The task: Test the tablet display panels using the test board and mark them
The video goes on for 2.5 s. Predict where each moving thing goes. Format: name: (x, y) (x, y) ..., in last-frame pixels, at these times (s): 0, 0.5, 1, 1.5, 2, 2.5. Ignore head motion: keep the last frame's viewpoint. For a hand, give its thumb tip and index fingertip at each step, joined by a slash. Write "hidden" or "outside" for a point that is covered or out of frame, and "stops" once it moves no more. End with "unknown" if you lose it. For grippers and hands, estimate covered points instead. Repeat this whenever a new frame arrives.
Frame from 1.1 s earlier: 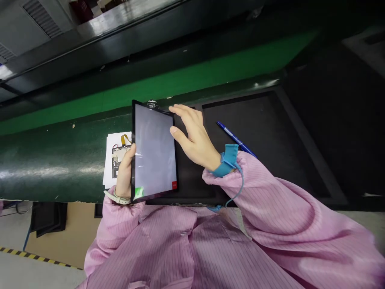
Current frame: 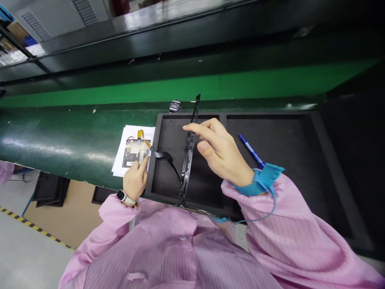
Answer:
tablet display panel: (190, 151) (198, 157) (187, 156) stops
yellow test board flex cable: (142, 136) (142, 136) (144, 147) (147, 148) (132, 131) (132, 131)
left hand: (143, 168)/(147, 157) (137, 159)/(139, 152) (145, 147)/(145, 152) (149, 147)/(149, 153) (122, 144)/(115, 134) (169, 174)/(169, 157)
right hand: (197, 146)/(182, 129) (220, 154)/(222, 136) (189, 147)/(188, 143) (155, 151)/(153, 154) (184, 127)/(179, 130) (190, 122)/(193, 123)

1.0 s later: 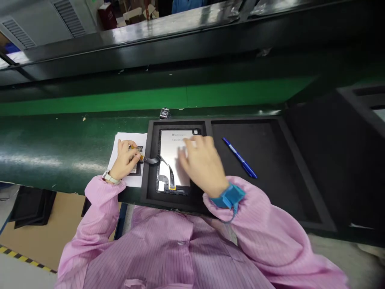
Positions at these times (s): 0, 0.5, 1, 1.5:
yellow test board flex cable: (137, 153) (141, 155) (125, 139) (125, 139)
left hand: (139, 154)/(138, 159) (142, 154)/(142, 159) (115, 152)/(108, 142) (163, 179)/(162, 163)
right hand: (181, 152)/(179, 148) (149, 157)/(146, 161) (175, 133)/(170, 136) (180, 129)/(182, 129)

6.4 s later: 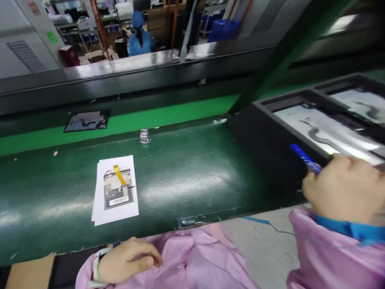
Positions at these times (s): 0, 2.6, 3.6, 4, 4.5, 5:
blue marker pen: (310, 162) (287, 234) (218, 204) (212, 199) (305, 180) (291, 172)
left hand: (154, 261)/(166, 269) (210, 236)/(199, 220) (167, 200)/(164, 199) (168, 201)/(164, 198) (165, 201)/(162, 196) (164, 199)/(159, 192)
right hand: (308, 161)/(335, 157) (230, 219)/(237, 240) (192, 196)/(192, 199) (189, 195)/(201, 204) (255, 167)/(260, 168) (254, 172)/(267, 183)

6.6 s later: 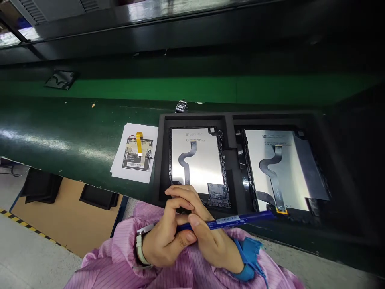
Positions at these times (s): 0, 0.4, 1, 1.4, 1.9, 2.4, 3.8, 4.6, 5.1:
blue marker pen: (229, 222) (147, 146) (156, 161) stops
yellow test board flex cable: (139, 143) (139, 143) (142, 138) (149, 141) (158, 144) (158, 153) hidden (156, 144) (156, 144)
left hand: (196, 238)/(195, 212) (149, 163)/(145, 147) (140, 135)/(147, 132) (151, 124)/(154, 125) (162, 142)/(156, 151) (165, 152)/(157, 159) (162, 154)/(158, 156) (195, 237)/(198, 239) (200, 220)/(205, 224)
right hand: (190, 212)/(169, 192) (194, 187)/(190, 169) (182, 165)/(184, 138) (185, 149)/(183, 134) (170, 159)/(174, 164) (165, 156)/(169, 163) (161, 156)/(165, 160) (168, 160)/(165, 163) (173, 153)/(170, 157)

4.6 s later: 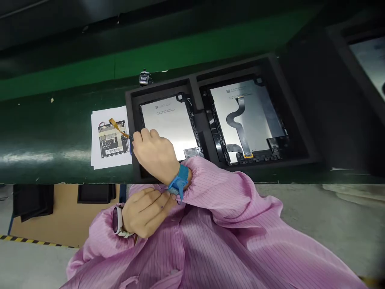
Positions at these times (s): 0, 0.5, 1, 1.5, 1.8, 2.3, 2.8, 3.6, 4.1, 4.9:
tablet display panel: (171, 132) (171, 132) (171, 132) (171, 132) (171, 132) (171, 132) (167, 131) (134, 131) (121, 139) (122, 127)
left hand: (173, 202)/(177, 203) (177, 186)/(180, 187) (173, 183)/(174, 180) (132, 178)/(134, 169) (127, 154)/(125, 142) (125, 153)/(126, 142) (160, 169)/(157, 155) (118, 153)/(129, 153) unknown
right hand: (139, 141)/(139, 145) (142, 132)/(143, 138) (145, 133)/(146, 137) (172, 142)/(177, 136) (182, 155)/(191, 138) (182, 164)/(194, 144) (177, 151)/(190, 134) (137, 177)/(127, 141) (118, 185)/(120, 146) (141, 155)/(151, 122)

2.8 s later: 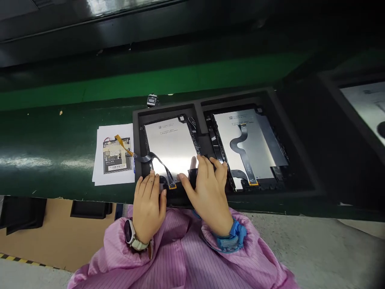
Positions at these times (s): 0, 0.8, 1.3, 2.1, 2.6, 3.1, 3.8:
tablet display panel: (172, 151) (142, 153) (129, 160) (130, 148) (146, 137) (153, 137) (152, 141)
left hand: (164, 190)/(162, 175) (124, 174)/(134, 172) unknown
right hand: (182, 172)/(196, 155) (143, 205)/(137, 167) (123, 211)/(126, 167) (148, 177)/(159, 144) (157, 182)/(178, 142) (147, 180)/(150, 130) (154, 171)/(159, 152)

